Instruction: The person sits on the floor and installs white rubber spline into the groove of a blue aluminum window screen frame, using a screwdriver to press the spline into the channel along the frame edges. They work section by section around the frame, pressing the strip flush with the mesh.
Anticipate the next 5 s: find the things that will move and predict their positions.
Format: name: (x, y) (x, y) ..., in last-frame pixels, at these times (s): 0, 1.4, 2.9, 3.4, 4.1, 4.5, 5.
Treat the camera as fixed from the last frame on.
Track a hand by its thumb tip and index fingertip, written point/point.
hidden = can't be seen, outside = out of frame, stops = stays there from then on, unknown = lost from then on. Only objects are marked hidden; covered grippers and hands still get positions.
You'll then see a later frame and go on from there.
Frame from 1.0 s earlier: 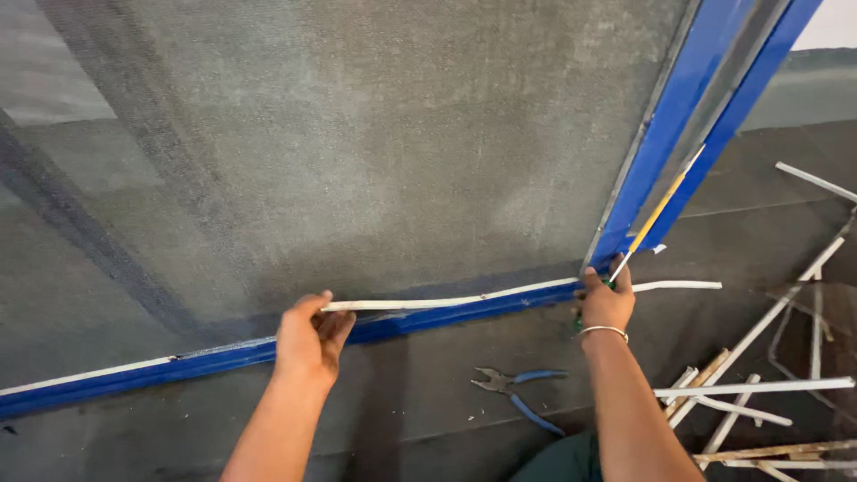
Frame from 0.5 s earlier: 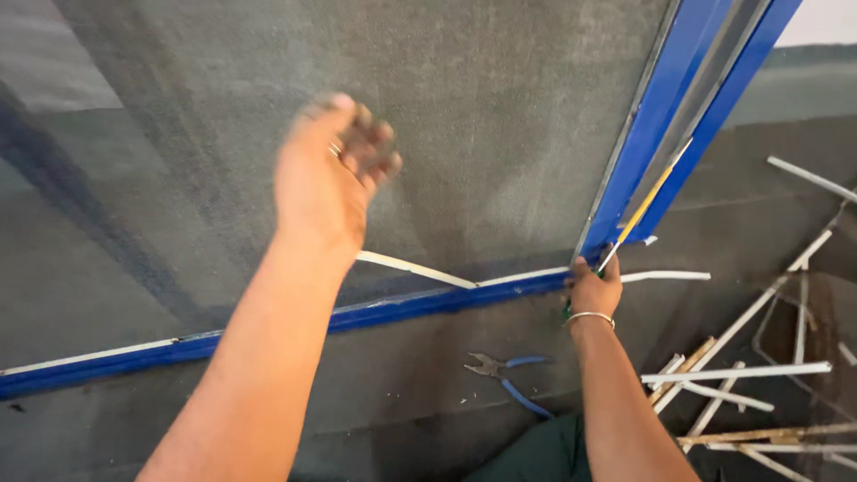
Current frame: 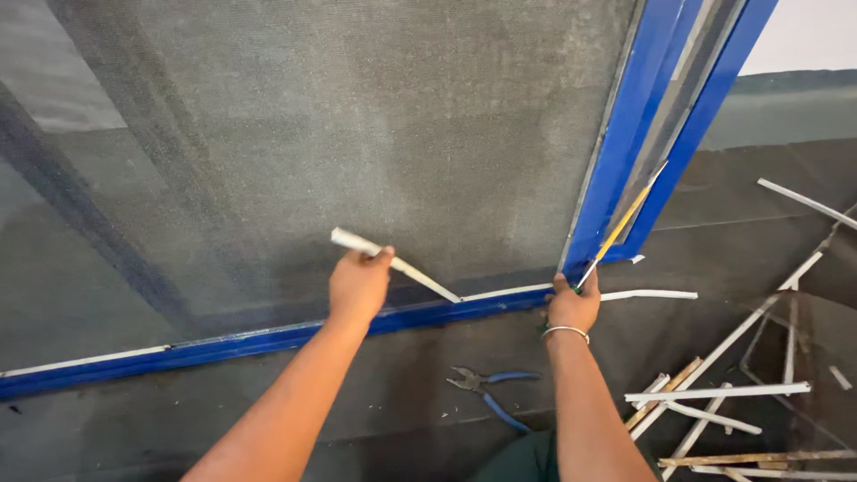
green-handled screwdriver with yellow shaft: (611, 238) (688, 235) (430, 302) (483, 252) (537, 232) (527, 227) (524, 224)
blue-handled pliers: (487, 390) (487, 390) (492, 387) (586, 283) (594, 269) stops
white spline strip: (395, 262) (633, 396) (712, 461) stops
left hand: (392, 249)/(386, 258) (574, 417)/(588, 397) (454, 267)/(449, 272) (510, 213)/(493, 245) (576, 216)/(548, 241) (566, 215)/(538, 238) (560, 211)/(532, 234)
right hand: (557, 276)/(588, 257) (587, 260)/(611, 243) (487, 395)/(492, 376) (588, 294)/(582, 290) (598, 272)/(589, 266) stops

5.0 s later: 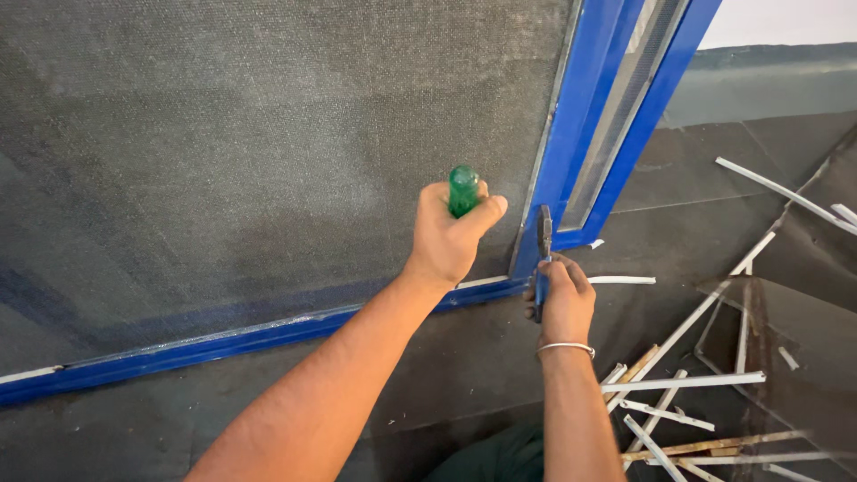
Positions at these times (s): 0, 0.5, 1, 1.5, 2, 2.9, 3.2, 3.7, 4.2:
green-handled screwdriver with yellow shaft: (461, 217) (497, 224) (506, 217) (487, 211) (477, 206) (478, 215) (478, 215) (462, 245) (484, 399)
blue-handled pliers: (542, 260) (556, 257) (665, 150) (542, 164) (640, 78) (613, 381) (586, 418) stops
left hand: (500, 201)/(468, 229) (542, 220)/(520, 243) (552, 206)/(516, 235) (530, 196)/(504, 224) (520, 185)/(499, 212) (437, 297)/(426, 274) (390, 325)/(388, 295) (384, 320)/(391, 285) (384, 313)/(390, 285)
right hand: (548, 264)/(540, 259) (553, 260)/(543, 263) (640, 177)/(648, 144) (598, 199)/(597, 160) (606, 139)/(612, 99) (605, 389)/(621, 375) (557, 292)/(576, 261) (443, 182)/(441, 179) outside/(478, 463)

